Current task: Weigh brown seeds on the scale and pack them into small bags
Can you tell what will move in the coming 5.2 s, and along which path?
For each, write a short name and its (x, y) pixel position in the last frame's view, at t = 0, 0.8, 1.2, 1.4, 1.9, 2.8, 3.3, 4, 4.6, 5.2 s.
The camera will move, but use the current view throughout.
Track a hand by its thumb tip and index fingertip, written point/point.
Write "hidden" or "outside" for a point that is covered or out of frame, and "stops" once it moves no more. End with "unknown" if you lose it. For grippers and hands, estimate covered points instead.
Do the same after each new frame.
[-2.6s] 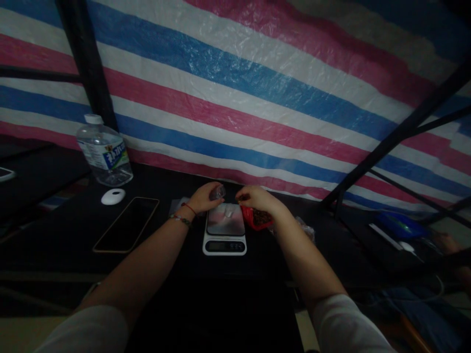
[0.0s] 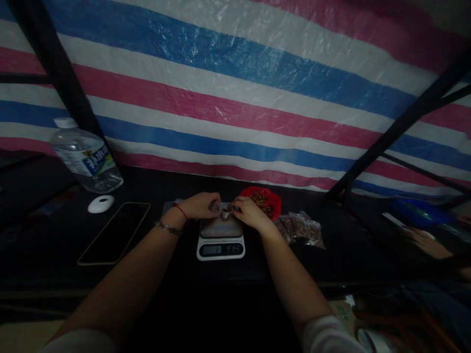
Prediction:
small clear plastic bag: (215, 207) (213, 205) (214, 205) (212, 204) (213, 204) (212, 201) (212, 200) (218, 202) (208, 187) (211, 192)
left hand: (219, 213)/(218, 208) (215, 213)/(217, 207) (217, 211)/(215, 207) (216, 209)/(215, 206) (216, 209)/(214, 206) (215, 207)/(214, 204) (216, 206)/(214, 203) (226, 209)/(224, 205) (218, 194)/(213, 188) (221, 199)/(217, 184)
right hand: (233, 212)/(229, 209) (231, 204)/(227, 205) (246, 199)/(240, 198) (250, 221)/(245, 225) (246, 212)/(243, 213) (235, 205)/(234, 206) (226, 217)/(225, 204) (222, 218)/(223, 205) (259, 198)/(254, 197) (256, 216)/(251, 211)

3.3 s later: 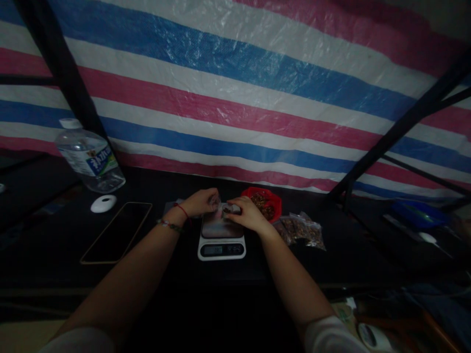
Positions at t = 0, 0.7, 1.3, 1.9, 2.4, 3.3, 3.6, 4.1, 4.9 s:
small clear plastic bag: (213, 200) (219, 202) (209, 187) (212, 193) stops
left hand: (217, 207)/(215, 204) (227, 209)/(225, 205) (219, 194)/(214, 189) (222, 200)/(218, 184) (222, 199)/(218, 187) stops
right hand: (226, 217)/(226, 204) (223, 219)/(224, 206) (260, 199)/(255, 198) (257, 217)/(252, 212) (258, 210)/(252, 206) (226, 209)/(220, 208) (225, 210)/(216, 208) (233, 200)/(222, 200) (224, 211)/(221, 206)

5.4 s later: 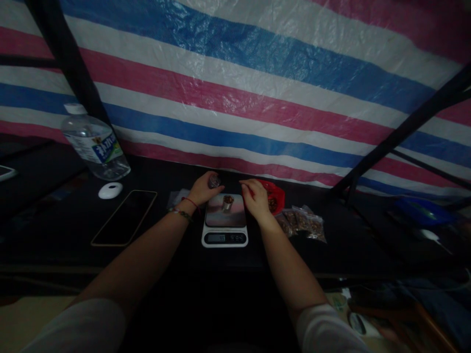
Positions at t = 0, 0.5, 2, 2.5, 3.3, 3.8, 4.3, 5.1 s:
small clear plastic bag: (213, 181) (216, 182) (223, 192) (214, 179) stops
left hand: (223, 187)/(219, 176) (226, 190)/(222, 171) (229, 200)/(234, 180) (222, 187)/(216, 170) (224, 188)/(218, 174) stops
right hand: (244, 186)/(238, 184) (240, 190)/(233, 185) (235, 193)/(230, 188) (256, 194)/(254, 192) (256, 198)/(254, 194) (260, 194)/(255, 193) (230, 193)/(225, 192) (228, 200)/(225, 199)

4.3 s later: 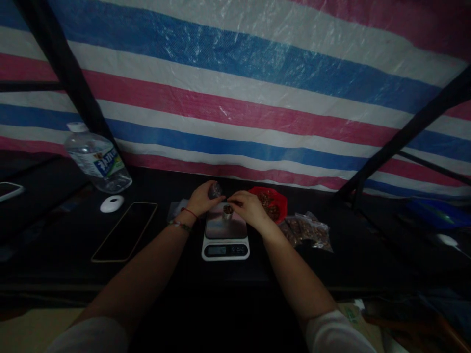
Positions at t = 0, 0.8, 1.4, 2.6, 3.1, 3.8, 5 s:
small clear plastic bag: (215, 190) (215, 189) (212, 188) (208, 186) (207, 185) (207, 185) (211, 189)
left hand: (224, 197)/(218, 183) (223, 196)/(218, 183) (221, 193)/(216, 183) (219, 191)/(213, 183) (216, 188)/(210, 181) (217, 188)/(211, 182) (221, 194)/(214, 181)
right hand: (229, 203)/(225, 202) (228, 210)/(225, 209) (220, 215)/(220, 207) (234, 208)/(229, 209) (219, 208)/(218, 207) (237, 204)/(235, 203) (250, 201)/(238, 193)

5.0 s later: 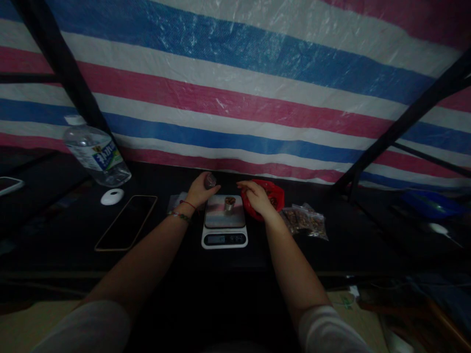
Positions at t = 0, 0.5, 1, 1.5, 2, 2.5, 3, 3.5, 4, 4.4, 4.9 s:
small clear plastic bag: (209, 181) (211, 182) (222, 191) (222, 192) (219, 189) (205, 179) stops
small clear measuring cup: (230, 204) (232, 202) (238, 189) (231, 189) (232, 188) (230, 205) stops
left hand: (219, 186)/(212, 174) (221, 188)/(216, 178) (228, 201)/(228, 185) (232, 200)/(229, 187) (228, 197)/(226, 186) (212, 181)/(211, 176) (213, 180)/(211, 176) (216, 184)/(213, 177) (211, 180)/(210, 175) stops
right hand: (248, 192)/(236, 184) (231, 210)/(229, 196) (235, 195)/(234, 183) (233, 193)/(230, 184) (234, 194)/(234, 176) (228, 212)/(224, 198) (229, 198)/(227, 198) (231, 171)/(229, 174) unknown

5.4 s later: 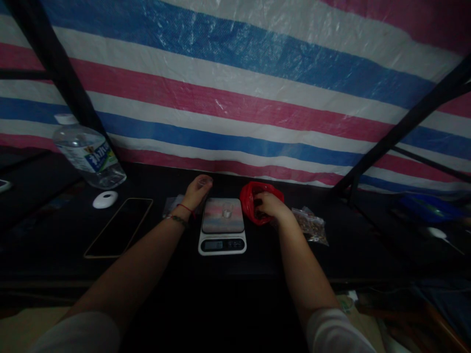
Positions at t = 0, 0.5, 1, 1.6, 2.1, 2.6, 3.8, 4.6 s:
right hand: (258, 210)/(252, 203) (257, 209)/(252, 204) (261, 204)/(256, 201) (230, 207)/(226, 206) (228, 207)/(225, 206) (225, 210)/(216, 206) (222, 204)/(220, 203) (228, 202)/(225, 201)

